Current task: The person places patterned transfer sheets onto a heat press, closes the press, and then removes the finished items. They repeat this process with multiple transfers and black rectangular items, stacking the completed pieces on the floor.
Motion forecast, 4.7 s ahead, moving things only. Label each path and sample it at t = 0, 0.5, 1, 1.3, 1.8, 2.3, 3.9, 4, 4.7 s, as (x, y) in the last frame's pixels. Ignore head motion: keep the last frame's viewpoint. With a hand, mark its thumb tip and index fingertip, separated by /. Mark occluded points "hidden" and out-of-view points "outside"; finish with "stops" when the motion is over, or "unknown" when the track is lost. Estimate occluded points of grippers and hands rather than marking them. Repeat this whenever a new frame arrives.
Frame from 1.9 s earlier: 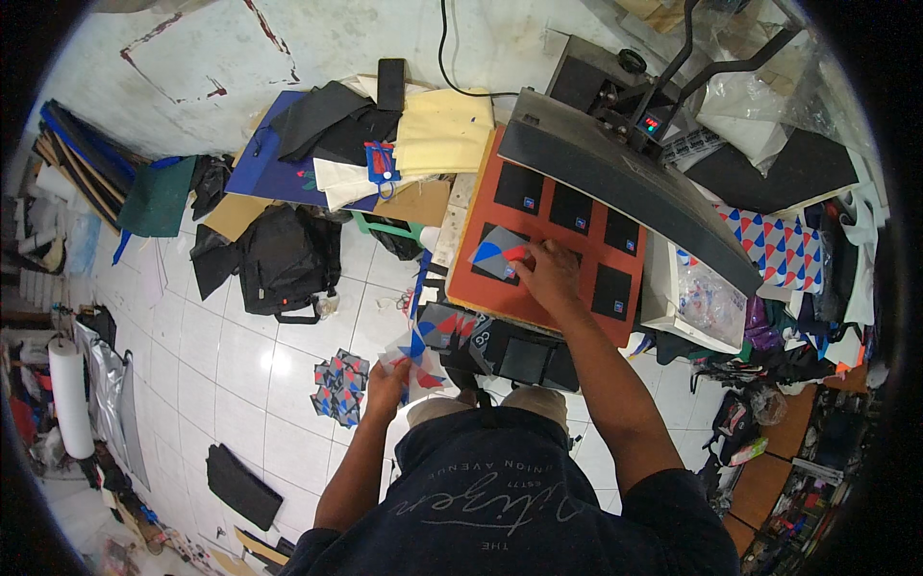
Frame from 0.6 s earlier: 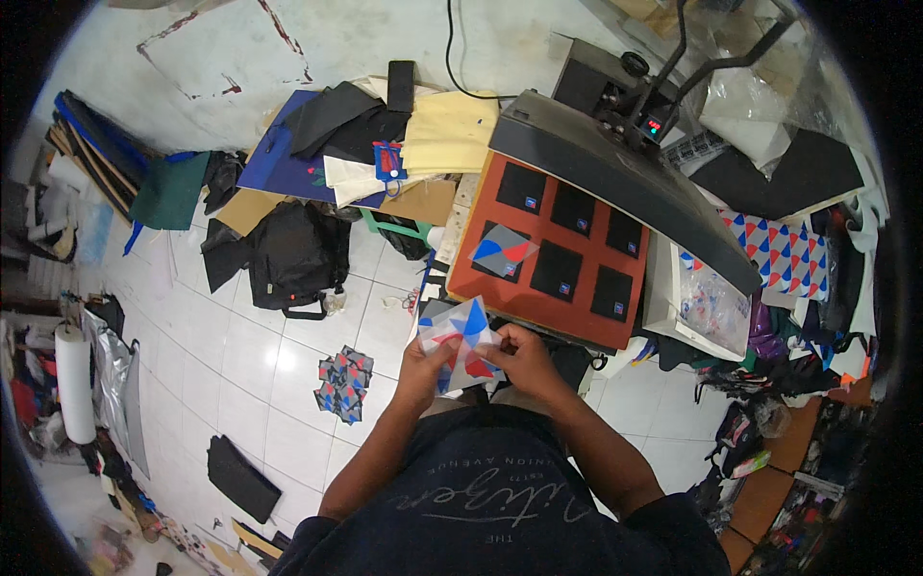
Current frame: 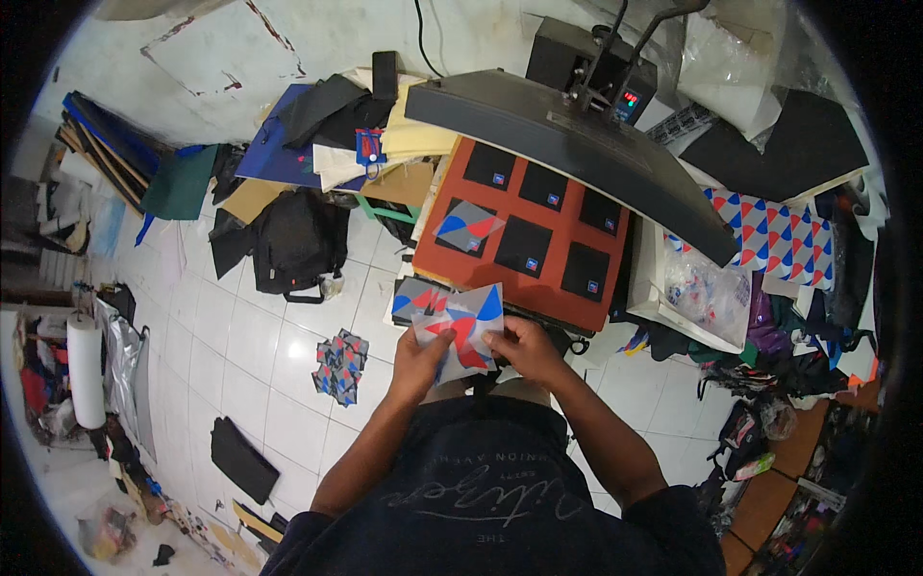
stack of patterned transfer sheets: (460, 333) (470, 341) (475, 358) (477, 358) (463, 352) (446, 341) (430, 361) stops
red and blue transfer sheet: hidden hidden (505, 358) (499, 355) (492, 338) (525, 246) stops
left hand: (453, 332)/(451, 322) (464, 341)/(461, 331) (454, 346)/(454, 340) (469, 350)/(467, 341) (458, 339)/(456, 330) (440, 331)/(435, 323) (426, 351)/(423, 347) stops
right hand: (489, 336)/(489, 331) (505, 349)/(507, 343) (519, 334)/(512, 325) (506, 335)/(504, 323) (522, 327)/(522, 323) (552, 242)/(555, 239) stops

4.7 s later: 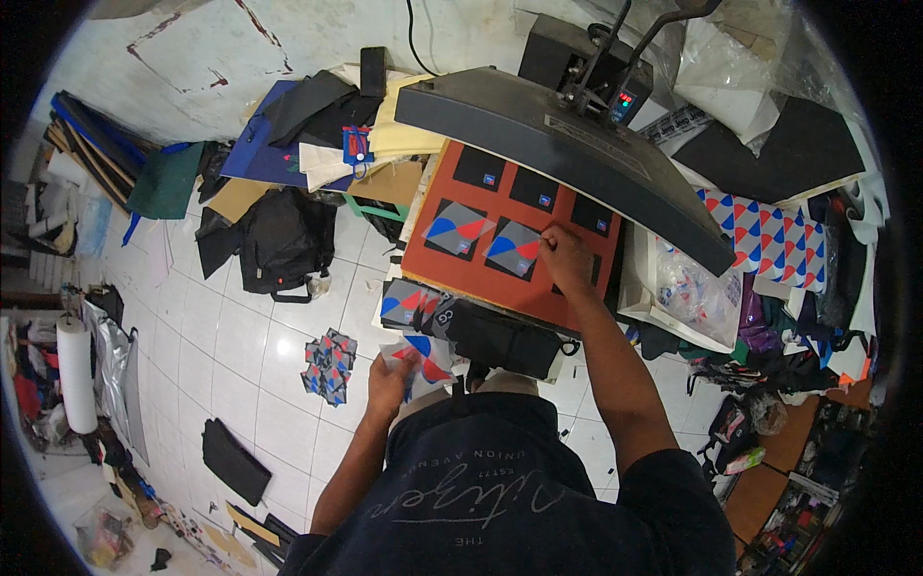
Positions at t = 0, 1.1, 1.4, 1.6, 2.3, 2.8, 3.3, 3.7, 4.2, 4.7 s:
stack of patterned transfer sheets: (420, 363) (433, 361) (454, 353) (462, 353) (468, 357) (467, 355) (465, 355) (456, 364) stops
red and blue transfer sheet: hidden hidden hidden hidden (482, 349) (484, 347) (488, 330) (569, 277) (576, 270) (574, 272)
left hand: (415, 354)/(412, 350) (426, 350)/(425, 344) (452, 348)/(451, 338) (458, 346)/(457, 337) (463, 345)/(464, 338) (462, 346)/(463, 339) (461, 341)/(461, 333) (452, 350)/(450, 343) (445, 356)/(443, 348) (446, 353)/(444, 348)
right hand: (543, 241)/(547, 237) (491, 331)/(503, 318) (476, 360)/(482, 354) (484, 352)/(494, 353) (501, 349)/(505, 346) (506, 343)/(507, 341) (514, 342)/(514, 342) (592, 276)/(591, 274) (597, 265)/(597, 258) (593, 267)/(596, 260)

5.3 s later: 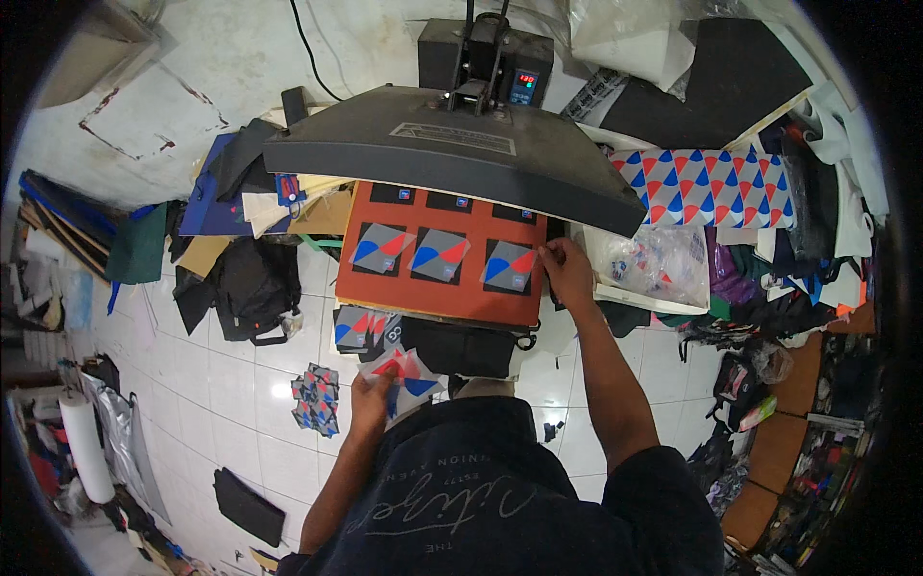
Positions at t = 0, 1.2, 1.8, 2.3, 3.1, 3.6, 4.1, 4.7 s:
stack of patterned transfer sheets: (402, 379) (403, 380) (403, 381) (403, 380) (411, 359) (384, 352) (349, 363) (284, 367)
red and blue transfer sheet: hidden hidden hidden hidden hidden hidden (347, 343) (401, 181)
left hand: (395, 368)/(395, 362) (397, 370)/(397, 364) (399, 370)/(398, 364) (397, 368)/(398, 364) (396, 351)/(398, 339) (367, 354)/(367, 341) (338, 353)/(337, 342) (281, 362)/(282, 355)
right hand: (539, 255)/(549, 246) (521, 284)/(533, 262) (522, 283)/(533, 261) (545, 282)/(554, 271) (442, 339)/(443, 338) (416, 352)/(420, 348) (363, 330)/(367, 324) (427, 154)/(435, 153)

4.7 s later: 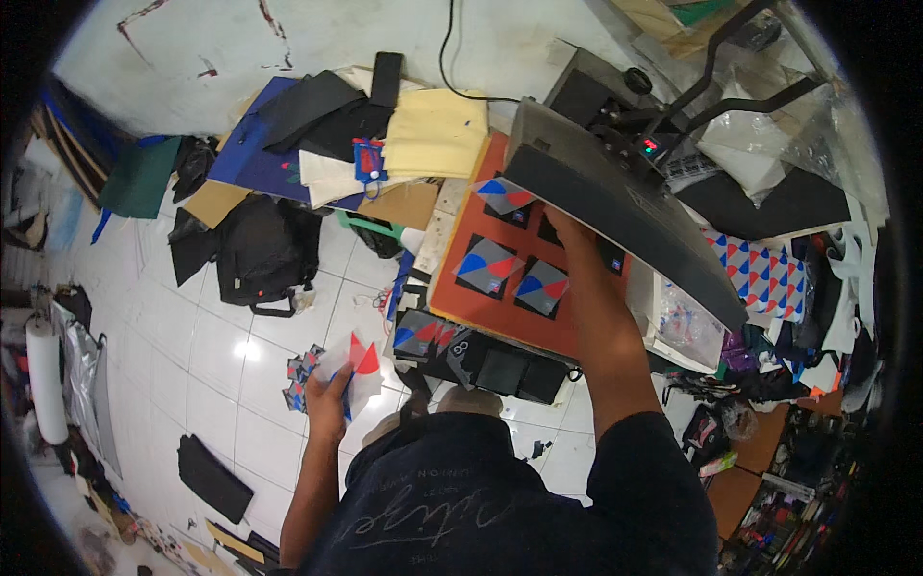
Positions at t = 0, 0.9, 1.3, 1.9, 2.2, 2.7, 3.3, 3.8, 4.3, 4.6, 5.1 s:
stack of patterned transfer sheets: (350, 372) (357, 383) (359, 383) (357, 383) (356, 383) (357, 384) (357, 385) (360, 385) (362, 387) (365, 387) (378, 384)
left hand: (350, 366)/(347, 356) (358, 380)/(356, 371) (360, 379)/(359, 371) (358, 379)/(355, 371) (358, 380)/(355, 372) (359, 379)/(358, 373) (359, 379)/(358, 373) (359, 382)/(358, 376) (363, 384)/(361, 377) (368, 384)/(365, 376) (380, 384)/(377, 378)
right hand: (543, 179)/(548, 179) (542, 191)/(553, 184) (534, 206)/(545, 201) (534, 205)/(546, 197) (535, 204)/(547, 197) (535, 203)/(549, 199) (534, 202)/(547, 194) (543, 205)/(553, 202) (534, 211)/(546, 204) stops

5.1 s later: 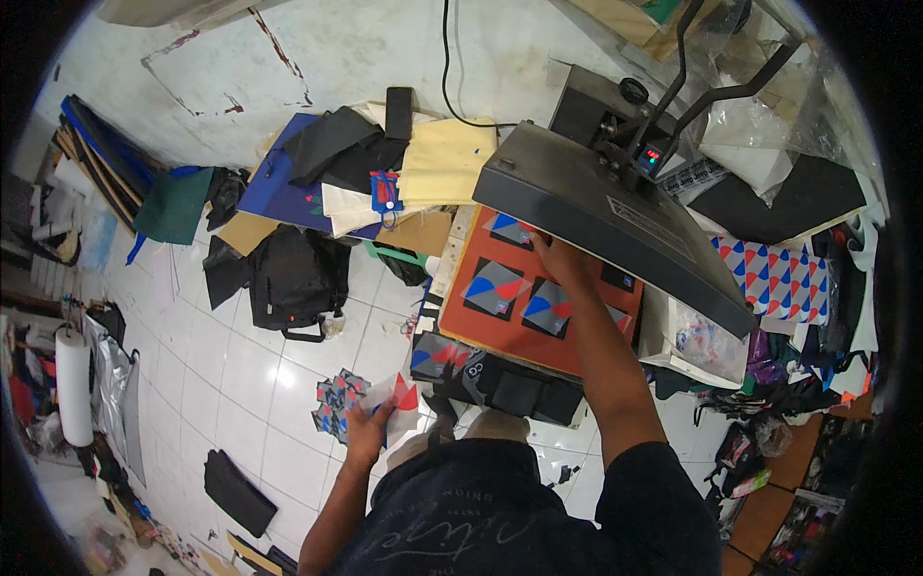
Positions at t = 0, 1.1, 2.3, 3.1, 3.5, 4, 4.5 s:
stack of patterned transfer sheets: (391, 403) (519, 387) (534, 380) (494, 373) (457, 398) (454, 398) (456, 406)
red and blue transfer sheet: hidden hidden (556, 350) (550, 275) (557, 247) (560, 250) (564, 252)
left hand: (393, 403)/(391, 397) (508, 383)/(506, 371) (528, 377)/(519, 364) (487, 371)/(480, 361) (449, 399)/(444, 394) (447, 397)/(443, 391) (451, 404)/(447, 400)
right hand: (535, 233)/(548, 224) (552, 383)/(549, 380) (572, 364)/(570, 360) (587, 271)/(586, 276) (602, 230)/(607, 231) (605, 231)/(615, 228) (579, 264)/(590, 250)

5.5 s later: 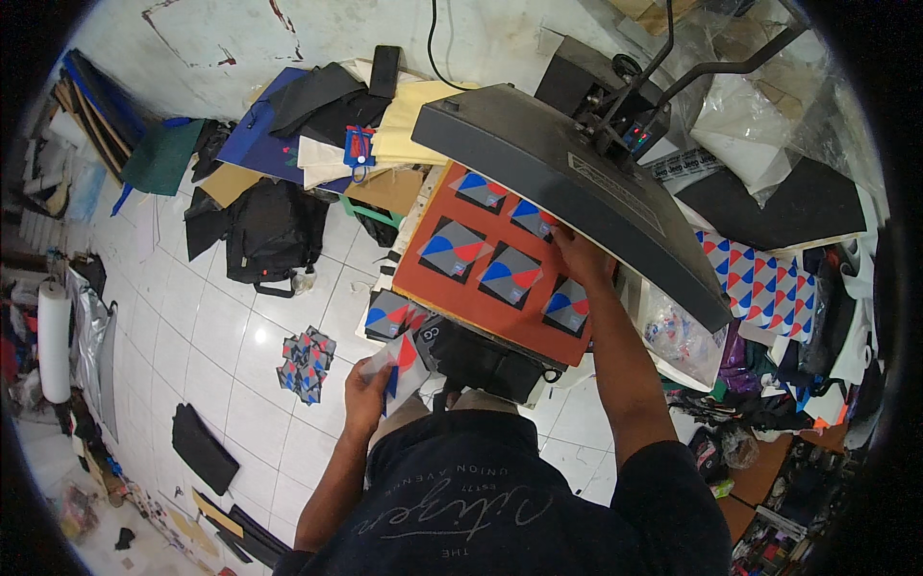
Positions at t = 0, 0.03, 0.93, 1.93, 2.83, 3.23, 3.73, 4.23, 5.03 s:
stack of patterned transfer sheets: (397, 369) (397, 369) (397, 368) (396, 368) (392, 372) (399, 367) (464, 352) (481, 354) (414, 376)
red and blue transfer sheet: hidden hidden hidden hidden hidden hidden hidden (497, 344) (583, 244)
left hand: (391, 367)/(387, 360) (391, 367)/(388, 361) (389, 369)/(388, 363) (388, 370)/(387, 364) (385, 372)/(382, 366) (394, 366)/(392, 358) (457, 349)/(452, 336) (471, 353)/(466, 339) (410, 370)/(405, 362)
right hand: (558, 230)/(570, 216) (556, 229)/(569, 215) (545, 229)/(563, 212) (552, 228)/(566, 218) (545, 227)/(561, 218) (553, 261)/(562, 253) (486, 354)/(486, 350) (512, 350)/(512, 349) (607, 241)/(612, 239)

